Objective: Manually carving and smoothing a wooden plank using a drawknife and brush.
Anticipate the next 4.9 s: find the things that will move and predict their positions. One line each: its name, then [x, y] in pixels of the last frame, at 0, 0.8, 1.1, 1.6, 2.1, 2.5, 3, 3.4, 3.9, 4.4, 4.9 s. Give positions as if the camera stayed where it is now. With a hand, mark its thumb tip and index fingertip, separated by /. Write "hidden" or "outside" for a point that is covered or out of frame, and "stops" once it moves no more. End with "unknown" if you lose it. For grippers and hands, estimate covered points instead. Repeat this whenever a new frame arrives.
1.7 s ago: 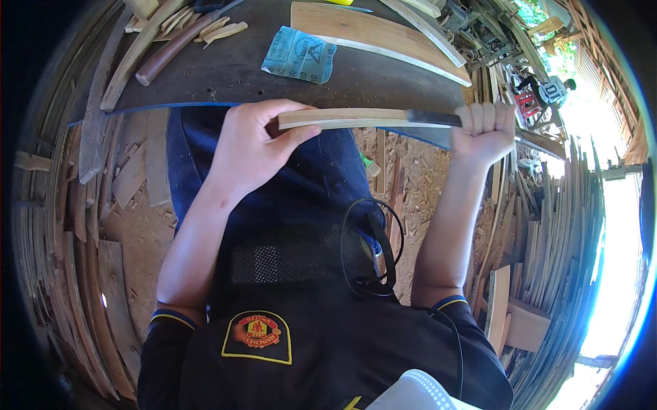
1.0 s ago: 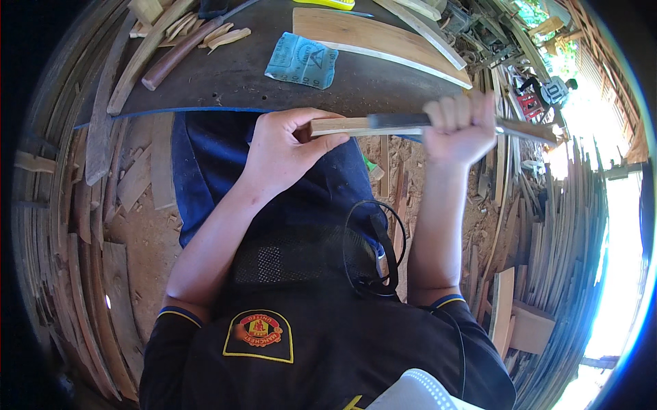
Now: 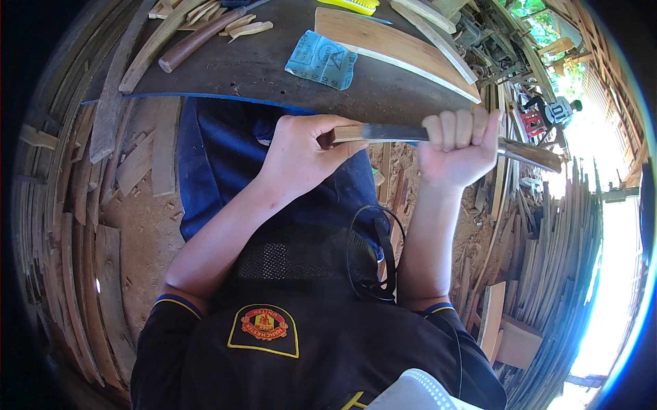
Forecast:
long curved wooden strip: [409, 141] [347, 116] [343, 123] [338, 126] [321, 121] [321, 121] [332, 121] [338, 121] [344, 117] [349, 118] [350, 118]
long knife with wooden handle: [467, 139] [483, 166] [505, 181] [516, 176] [516, 169] [524, 170] [527, 164] [511, 148] [515, 156] [495, 131] [481, 123]
left hand: [357, 146]/[358, 129] [217, 137]/[220, 120] [171, 134]/[182, 126] [160, 131]/[166, 113] [167, 124]/[166, 103] [165, 124]/[167, 103] [178, 115]/[182, 96] [213, 113]/[216, 97] [216, 114]/[218, 97] [223, 114]/[224, 97] [231, 115]/[233, 99]
right hand: [498, 112]/[477, 143] [508, 150]/[483, 170] [520, 157]/[497, 173] [530, 155]/[510, 169] [532, 150]/[515, 166] [537, 152]/[522, 169] [537, 144]/[524, 164] [525, 128]/[511, 150] [528, 136]/[515, 154] [505, 109]/[496, 131] [496, 100]/[484, 125]

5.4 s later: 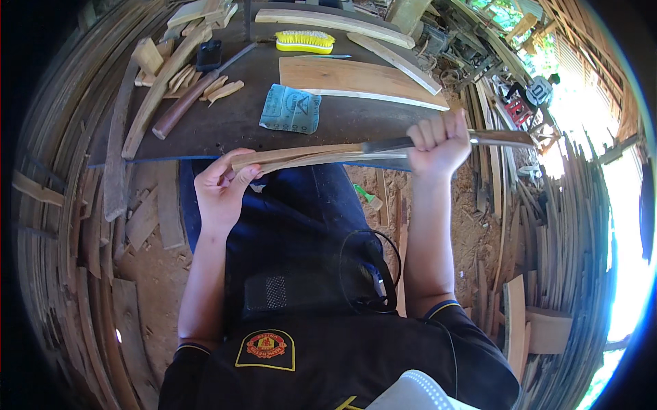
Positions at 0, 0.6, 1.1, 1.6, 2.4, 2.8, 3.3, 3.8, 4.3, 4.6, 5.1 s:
long curved wooden strip: [344, 154] [347, 153] [350, 152] [354, 152] [348, 151] [346, 150] [337, 148] [316, 152] [303, 155] [301, 141] [289, 145]
long knife with wooden handle: [452, 138] [444, 138] [456, 145] [474, 162] [419, 126] [407, 129] [397, 122] [366, 128] [354, 129] [462, 136] [455, 140]
left hand: [256, 169]/[253, 153] [266, 166]/[262, 151] [268, 163]/[264, 148] [273, 163]/[269, 149] [268, 166]/[262, 150] [270, 165]/[266, 150] [272, 165]/[267, 150] [274, 166]/[268, 150] [275, 166]/[269, 153] [196, 162]/[200, 161] [156, 162]/[159, 149]
right hand: [465, 111]/[456, 136] [459, 110]/[449, 136] [467, 118]/[457, 142] [488, 133]/[476, 156] [436, 95]/[421, 124] [433, 93]/[416, 126] [418, 87]/[401, 122] [391, 85]/[374, 123] [373, 84]/[355, 127] [479, 108]/[463, 137] [467, 114]/[451, 136]

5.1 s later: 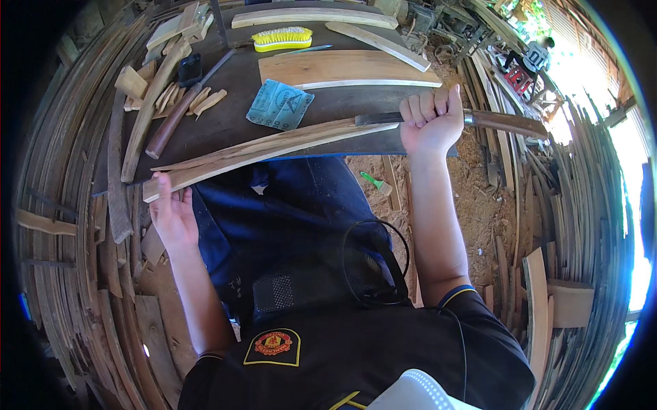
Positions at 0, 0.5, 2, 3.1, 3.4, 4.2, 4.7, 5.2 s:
long curved wooden strip: [282, 145] [277, 146] [272, 142] [261, 151] [262, 151] [284, 151] [300, 150] [298, 149]
long knife with wooden handle: [450, 117] [467, 112] [473, 109] [426, 100] [406, 102] [419, 111] [377, 100] [364, 96]
left hand: [155, 181]/[158, 168] [168, 177]/[161, 168] [168, 174]/[161, 165] [173, 177]/[165, 168] [183, 175]/[176, 167] [219, 171]/[207, 164] [229, 169]/[220, 164] [230, 169]/[221, 162]
right hand: [459, 88]/[445, 113] [472, 84]/[460, 107] [472, 78]/[466, 100] [426, 67]/[424, 95] [422, 68]/[416, 100] [430, 76]/[425, 108] [378, 61]/[375, 99] [370, 57]/[371, 94]

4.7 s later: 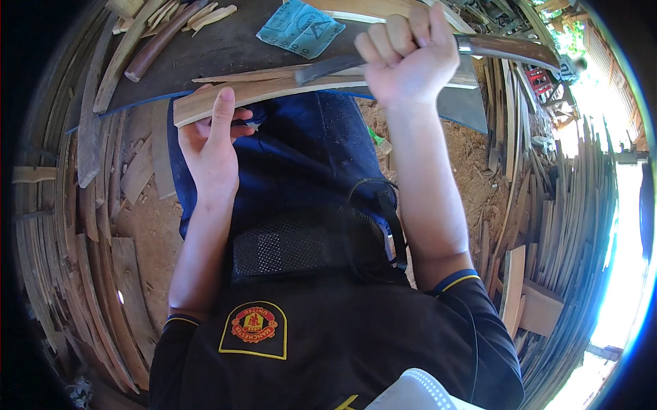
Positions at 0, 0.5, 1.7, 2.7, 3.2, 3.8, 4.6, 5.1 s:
long curved wooden strip: [318, 82] [316, 80] [316, 91] [365, 83] [365, 79] [371, 83] [355, 76] [361, 79]
long knife with wooden handle: [429, 48] [415, 39] [524, 101] [499, 89] [497, 87] [491, 95] [465, 78] [437, 81]
left hand: [225, 92]/[214, 86] [227, 92]/[216, 84] [224, 126]/[216, 100] [308, 115]/[292, 91] [310, 115]/[290, 92] [324, 122]/[303, 97] [306, 119]/[288, 95] [317, 125]/[299, 98]
right hand: [441, 9]/[428, 46] [433, 2]/[425, 39] [536, 81]/[527, 100] [515, 59]/[503, 85] [514, 59]/[502, 81] [512, 62]/[499, 91] [496, 43]/[477, 76] [465, 40]/[447, 78]

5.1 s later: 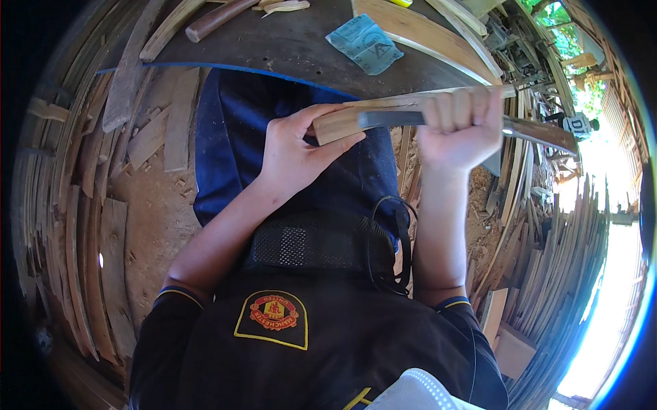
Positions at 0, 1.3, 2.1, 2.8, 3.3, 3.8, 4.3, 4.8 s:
long curved wooden strip: [406, 105] [398, 111] [344, 97] [326, 87] [325, 78] [351, 81] [371, 85] [384, 91]
long knife with wooden handle: [470, 122] [454, 130] [532, 175] [535, 126] [534, 126] [524, 120] [510, 105] [496, 104]
left hand: [357, 137]/[346, 108] [357, 146]/[352, 112] [222, 104]/[232, 99] [180, 91]/[196, 89] [186, 80]/[202, 90] [241, 72]/[253, 88] [278, 78]/[280, 99] [307, 85]/[309, 99]
right hand: [501, 91]/[480, 121] [491, 93]/[468, 131] [559, 162]/[538, 175] [547, 107]/[536, 122] [546, 104]/[534, 120] [538, 96]/[525, 116] [527, 81]/[512, 102] [515, 80]/[501, 102]

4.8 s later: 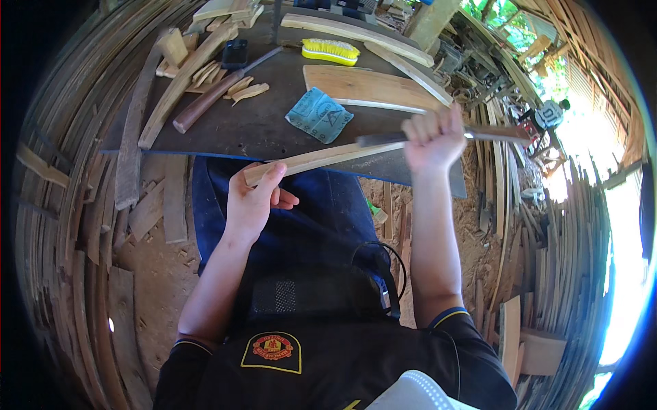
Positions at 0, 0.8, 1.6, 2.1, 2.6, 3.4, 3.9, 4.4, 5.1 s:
long knife with wooden handle: [447, 134] [410, 129] [412, 130] [413, 131] [411, 133] [411, 135] [411, 137] [410, 137] [446, 136]
right hand: [460, 105]/[450, 132] [414, 100]/[405, 130] [412, 100]/[404, 131] [412, 101]/[404, 132] [415, 102]/[405, 134] [420, 102]/[414, 135] [423, 103]/[414, 136] [421, 104]/[414, 135] [455, 107]/[446, 134]

